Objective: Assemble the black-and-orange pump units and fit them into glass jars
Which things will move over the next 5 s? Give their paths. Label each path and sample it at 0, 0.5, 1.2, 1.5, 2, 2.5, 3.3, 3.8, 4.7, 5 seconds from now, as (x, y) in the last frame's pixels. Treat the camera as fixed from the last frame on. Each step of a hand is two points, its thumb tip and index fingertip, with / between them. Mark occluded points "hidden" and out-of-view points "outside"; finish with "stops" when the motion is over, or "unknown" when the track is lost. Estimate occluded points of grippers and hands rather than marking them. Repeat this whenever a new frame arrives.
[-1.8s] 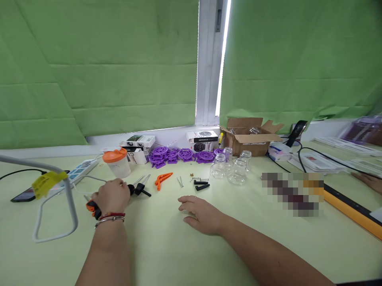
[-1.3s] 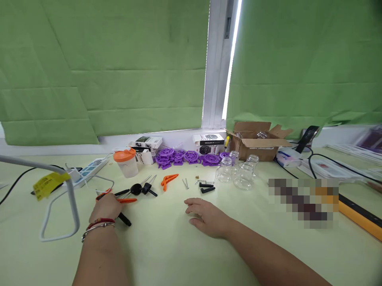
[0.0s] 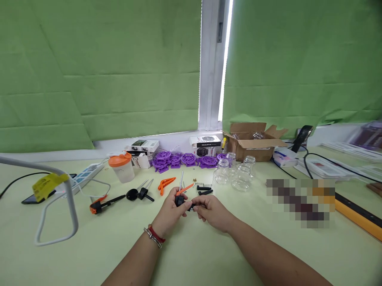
black pump head with metal spout: (180, 200) (182, 203) (181, 190) (182, 187) (187, 184) (184, 188) (183, 191) stops
orange pump lever: (184, 190) (183, 191) (182, 182) (178, 182) (185, 178) (183, 182) hidden hidden hidden hidden
black pump cylinder sleeve: (192, 207) (193, 205) (193, 196) (192, 199) (195, 206) (194, 207) (190, 206) stops
left hand: (190, 201)/(185, 192) (185, 195)/(185, 196) (196, 205)/(178, 179) (199, 211)/(177, 177) (197, 212)/(184, 178) (197, 211)/(185, 183) (192, 208)/(184, 186) (191, 210)/(183, 188) (193, 210)/(183, 189) (194, 212)/(184, 190)
right hand: (194, 209)/(188, 206) (195, 205)/(190, 207) (196, 197)/(192, 198) (196, 199)/(190, 205) (196, 199)/(191, 209) (194, 201)/(188, 210) (196, 206)/(186, 201) (196, 208)/(187, 201) (195, 202)/(190, 199) (193, 201)/(191, 205)

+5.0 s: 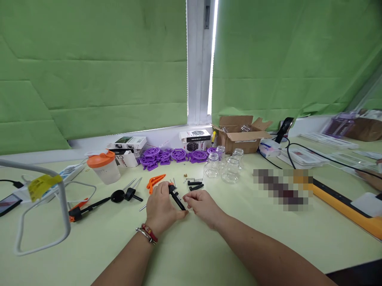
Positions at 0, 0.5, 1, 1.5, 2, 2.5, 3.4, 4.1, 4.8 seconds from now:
black pump head with metal spout: (172, 189) (172, 189) (162, 185) (139, 180) (141, 181) (148, 182) (159, 192) (153, 195) (153, 195)
black pump cylinder sleeve: (180, 204) (180, 204) (171, 197) (151, 187) (153, 189) (159, 191) (179, 194) (181, 202) (188, 190)
left hand: (185, 208)/(174, 187) (183, 208)/(174, 188) (176, 202)/(162, 182) (160, 189)/(139, 177) (162, 190)/(142, 176) (166, 195)/(149, 178) (161, 196)/(160, 193) (177, 193)/(183, 199) (180, 197)/(182, 195)
right hand: (183, 197)/(182, 202) (185, 200)/(182, 204) (186, 206)/(182, 205) (169, 204)/(169, 207) (181, 197)/(180, 200) (184, 187)/(182, 188) (177, 201)/(180, 202) (186, 200)/(184, 200) (189, 183)/(193, 186)

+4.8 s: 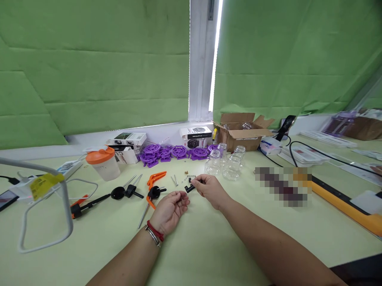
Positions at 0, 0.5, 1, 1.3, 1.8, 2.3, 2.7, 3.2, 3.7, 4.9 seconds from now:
black pump cylinder sleeve: (190, 188) (196, 193) (197, 188) stops
small metal spring: hidden hidden hidden (191, 200) (201, 172) (200, 174) stops
left hand: (181, 194)/(184, 193) (183, 198)/(183, 194) (187, 198)/(186, 195) (192, 200)/(190, 199) (189, 195)/(185, 203) (189, 198)/(186, 197) (188, 195)/(184, 194) (188, 198)/(185, 195) (187, 200)/(186, 196) (147, 195)/(148, 199)
right hand: (192, 181)/(195, 184) (200, 194)/(200, 192) (194, 191)/(191, 189) (192, 199)/(187, 201) (205, 175)/(204, 179) (207, 178)/(202, 180) (187, 201)/(182, 203) (192, 177)/(188, 179) (195, 176)/(191, 177) (164, 189)/(163, 194)

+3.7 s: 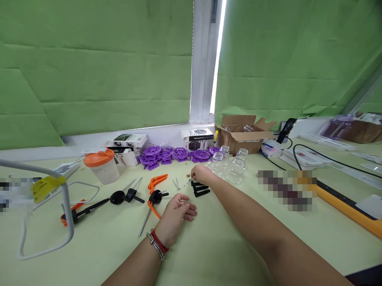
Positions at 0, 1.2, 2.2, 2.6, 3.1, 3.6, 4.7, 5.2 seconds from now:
black pump head with metal spout: (156, 196) (156, 197) (175, 206) (178, 202) (180, 216) (182, 219) (185, 221) (185, 216)
orange pump lever: (152, 207) (155, 212) (173, 220) (174, 217) (179, 231) (180, 232) (185, 236) (183, 231)
metal pivot pin: hidden hidden hidden hidden hidden (178, 205) (175, 184) (175, 184)
left hand: (192, 204)/(190, 200) (149, 199)/(150, 204) (173, 193)/(167, 203) (170, 191)/(165, 200) (183, 200)/(173, 206) (182, 201)/(173, 208) (180, 195)/(176, 189) (177, 192)/(175, 183)
right hand: (198, 179)/(193, 180) (166, 193)/(166, 198) (179, 205)/(180, 207) (185, 205)/(184, 204) (187, 219)/(177, 203) (180, 210)/(181, 210) (181, 212)/(184, 213) (183, 208)/(182, 209)

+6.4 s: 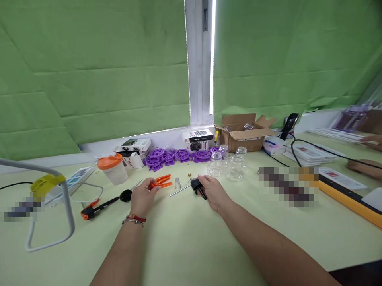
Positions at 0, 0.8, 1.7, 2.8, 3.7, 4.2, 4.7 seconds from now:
black pump head with metal spout: (196, 184) (193, 188) (179, 194) (130, 193) (135, 194) stops
black-and-orange pump unit: (88, 211) (88, 211) (84, 215) (70, 247) (101, 251) (132, 222) (165, 185)
left hand: (158, 186)/(156, 184) (165, 190)/(165, 192) (116, 193)/(111, 195) (105, 217)/(109, 216) (125, 216)/(129, 215) (127, 198)/(128, 199) (155, 195)/(152, 195)
right hand: (197, 175)/(199, 181) (194, 179)/(195, 185) (184, 194)/(182, 189) (142, 207)/(129, 201) (137, 211)/(128, 195) (146, 190)/(142, 190) (179, 196)/(177, 202)

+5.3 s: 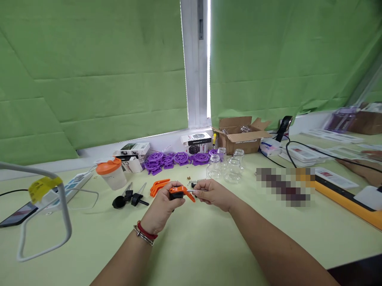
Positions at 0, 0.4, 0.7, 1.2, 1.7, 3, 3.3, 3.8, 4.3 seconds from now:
black-and-orange pump unit: (177, 193) (178, 198) (180, 201) (173, 194) (175, 188) (173, 190) stops
left hand: (186, 199)/(183, 187) (184, 201)/(182, 189) (176, 192)/(185, 189) (172, 190)/(174, 183) (173, 190)/(173, 182) (192, 216)/(173, 181) (191, 213)/(172, 182) (190, 211)/(177, 188) (183, 207)/(175, 188)
right hand: (194, 192)/(196, 196) (195, 190)/(200, 193) (195, 189)/(202, 193) (198, 177)/(194, 194) (184, 202)/(184, 208) (184, 202)/(184, 214) (184, 198)/(182, 212) (183, 198)/(179, 202) (185, 207)/(178, 203)

